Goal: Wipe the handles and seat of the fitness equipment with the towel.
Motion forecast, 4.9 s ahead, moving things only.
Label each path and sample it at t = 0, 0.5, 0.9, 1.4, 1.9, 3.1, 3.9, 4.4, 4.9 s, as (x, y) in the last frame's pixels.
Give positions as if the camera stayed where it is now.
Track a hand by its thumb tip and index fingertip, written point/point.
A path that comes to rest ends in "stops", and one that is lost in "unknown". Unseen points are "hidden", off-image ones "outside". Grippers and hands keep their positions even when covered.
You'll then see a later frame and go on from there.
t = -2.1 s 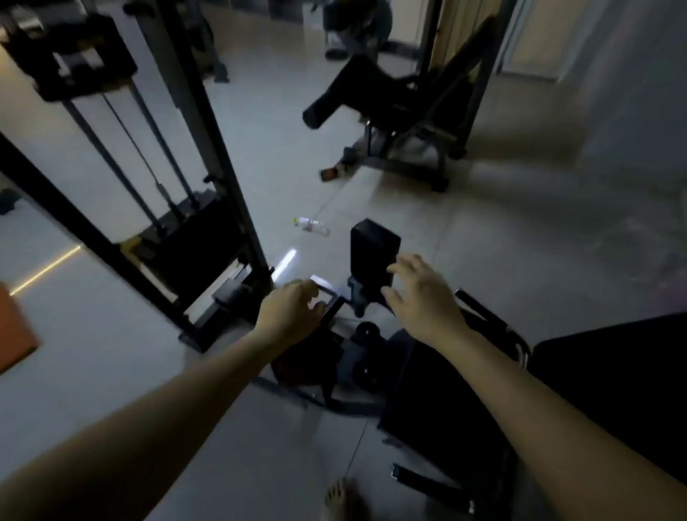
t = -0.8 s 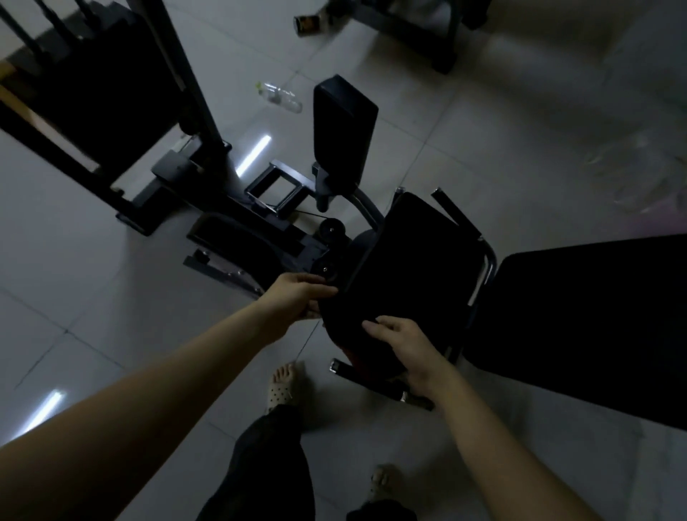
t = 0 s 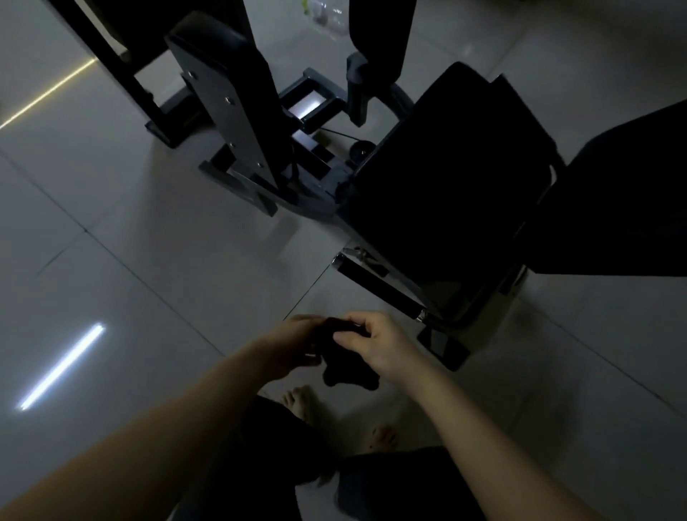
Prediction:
dark reddish-brown towel: (346, 357) (324, 288) (329, 296) (317, 281) (314, 282) (320, 291) (348, 280) (341, 282) (349, 289)
left hand: (330, 322)/(339, 332) (292, 258)/(299, 259) (321, 267)/(329, 264) (332, 257)/(346, 255) (338, 252)/(339, 257) (336, 258)/(343, 249) (358, 253)/(359, 256) (342, 260)/(343, 250) (358, 269)/(358, 259)
right hand: (339, 333)/(330, 332) (350, 295)/(349, 289) (352, 275)/(351, 277) (351, 264)/(350, 269) (351, 263)/(351, 265) (350, 264)/(351, 265) (363, 283)/(368, 279) (364, 288)/(369, 273) (374, 292)/(385, 290)

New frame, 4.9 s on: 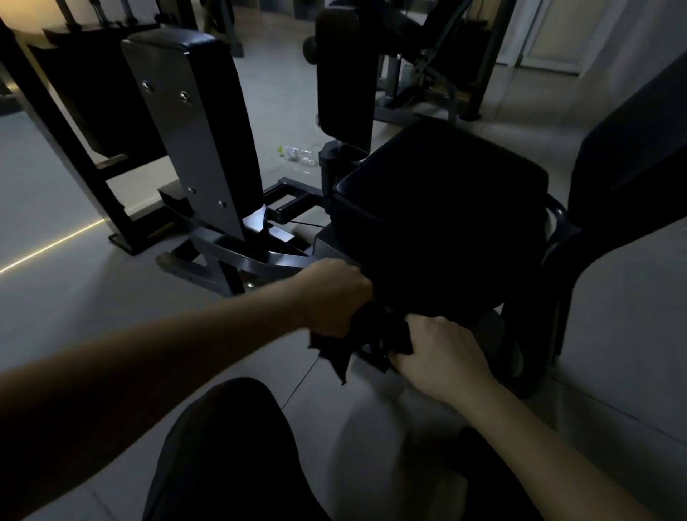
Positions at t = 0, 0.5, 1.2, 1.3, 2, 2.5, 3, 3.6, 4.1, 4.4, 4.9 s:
dark reddish-brown towel: (349, 331) (359, 315) (356, 333) (333, 350) (372, 358) (372, 326) (418, 314) (440, 352) (451, 367) (439, 359) (451, 376)
left hand: (357, 312)/(355, 300) (373, 310)/(367, 301) (376, 332)/(366, 317) (365, 344)/(359, 326) (419, 340)/(404, 309) (381, 345)/(365, 298) (423, 291)/(414, 283) (469, 381)/(440, 342) (479, 329)/(445, 333) (456, 374)/(440, 328) (496, 349)/(459, 352)
right hand: (386, 342)/(402, 337) (386, 339)/(406, 334) (391, 339)/(404, 332) (387, 338)/(401, 334) (426, 363)/(417, 329) (446, 376)/(432, 325) (479, 366)/(458, 334) (510, 370)/(508, 378) (514, 376)/(508, 380) (506, 372)/(504, 376) (503, 355)/(502, 354)

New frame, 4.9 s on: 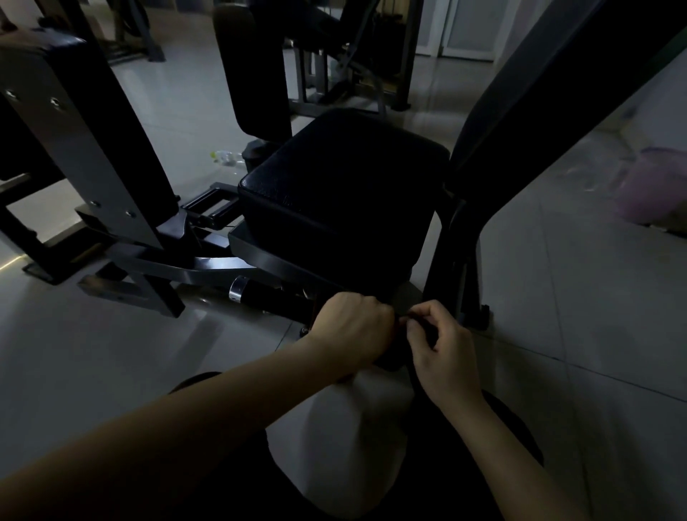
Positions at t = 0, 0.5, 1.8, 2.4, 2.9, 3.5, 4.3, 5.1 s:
dark reddish-brown towel: (370, 346) (318, 321) (377, 349) (370, 345) (329, 350) (339, 360) (314, 328) (285, 344)
left hand: (404, 314)/(377, 323) (323, 348)/(318, 286) (317, 325)/(303, 299) (317, 327)/(306, 298) (305, 329)/(296, 303) (264, 289)/(263, 281) (243, 269)/(263, 269) (237, 269)/(262, 270)
right hand: (408, 318)/(406, 317) (314, 337)/(332, 287) (394, 348)/(379, 319) (343, 341)/(366, 317) (303, 359)/(309, 338) (311, 331)/(329, 313) (307, 334)/(315, 299) (256, 307)/(286, 300)

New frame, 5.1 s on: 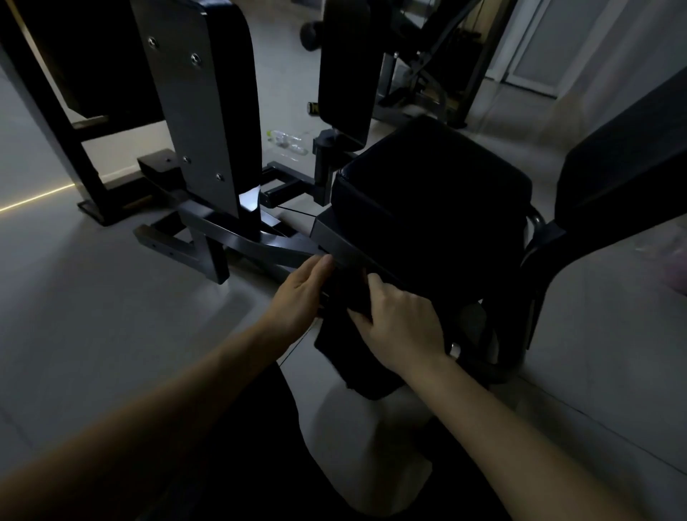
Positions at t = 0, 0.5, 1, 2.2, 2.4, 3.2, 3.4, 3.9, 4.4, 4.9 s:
dark reddish-brown towel: (360, 338) (349, 315) (352, 320) (441, 373) (483, 376) (526, 296) (503, 376) (439, 408) (514, 357) (457, 278)
left hand: (326, 254)/(346, 260) (307, 269)/(326, 271) (322, 292)/(331, 293) (437, 333)/(418, 327) (440, 331)/(417, 327) (455, 332)/(435, 328) (452, 329)/(431, 326) (448, 323)/(434, 326) (436, 322)/(439, 313) (464, 274)/(477, 257)
right hand: (342, 297)/(364, 296) (319, 244)/(331, 273) (326, 262)/(335, 275) (454, 382)/(459, 344) (492, 364)/(500, 347) (528, 306)/(525, 311) (506, 334)/(508, 335) (454, 362)/(440, 367) (484, 337)/(489, 325) (479, 263)/(476, 238)

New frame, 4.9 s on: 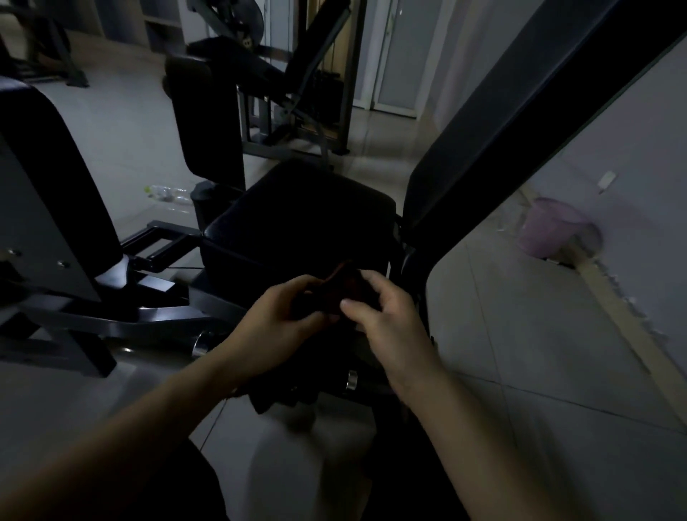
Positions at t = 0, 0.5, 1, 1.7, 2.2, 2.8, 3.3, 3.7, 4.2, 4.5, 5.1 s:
dark reddish-brown towel: (327, 317) (354, 281) (323, 276) (274, 266) (323, 276) (247, 255) (278, 211) (271, 197) (281, 186) (276, 212) (301, 183)
left hand: (333, 311)/(342, 292) (327, 249)/(330, 251) (269, 238)/(232, 207) (221, 246)/(214, 218) (223, 244)/(211, 218) (220, 248)/(213, 220) (234, 240)/(215, 219) (233, 196)/(237, 205) (237, 200)/(238, 218) (244, 200)/(241, 210) (255, 194)/(246, 206)
right hand: (341, 299)/(333, 277) (390, 278)/(390, 256) (338, 268)/(338, 259) (267, 247)/(275, 240) (321, 277)/(323, 267) (232, 248)/(229, 238) (274, 198)/(274, 197) (269, 191)/(270, 195) (284, 181)/(283, 180) (270, 202)/(266, 194) (303, 180)/(308, 175)

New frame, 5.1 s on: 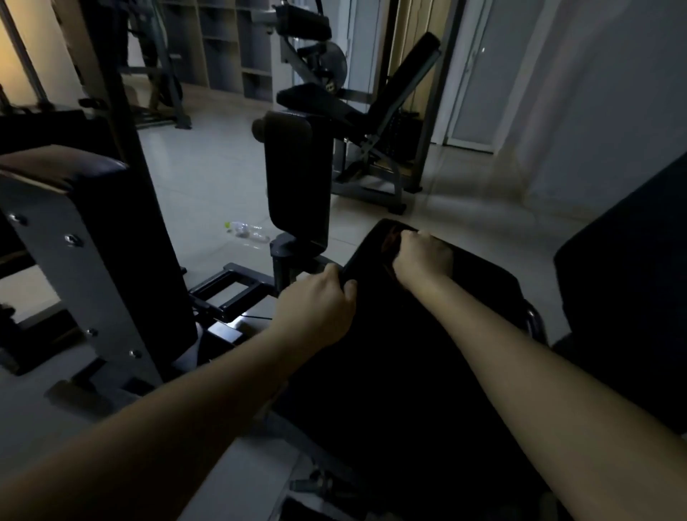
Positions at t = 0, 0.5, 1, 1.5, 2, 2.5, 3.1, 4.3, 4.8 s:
dark reddish-brown towel: (399, 252) (407, 265) (420, 247) (409, 306) (420, 243) (418, 262) (459, 264) (439, 264) (448, 286)
left hand: (352, 277)/(339, 290) (350, 284)/(342, 279) (352, 276)/(343, 286) (351, 282)/(343, 282) (353, 282)/(342, 286) (357, 272)/(348, 277) (382, 270)/(371, 242) stops
right hand: (403, 250)/(407, 243) (400, 249)/(419, 251) (424, 230)/(432, 228) (395, 281)/(407, 303) (436, 231)/(444, 223) (424, 269)/(429, 255) (489, 274)/(495, 274) (447, 266)/(450, 262) (452, 286)/(457, 281)

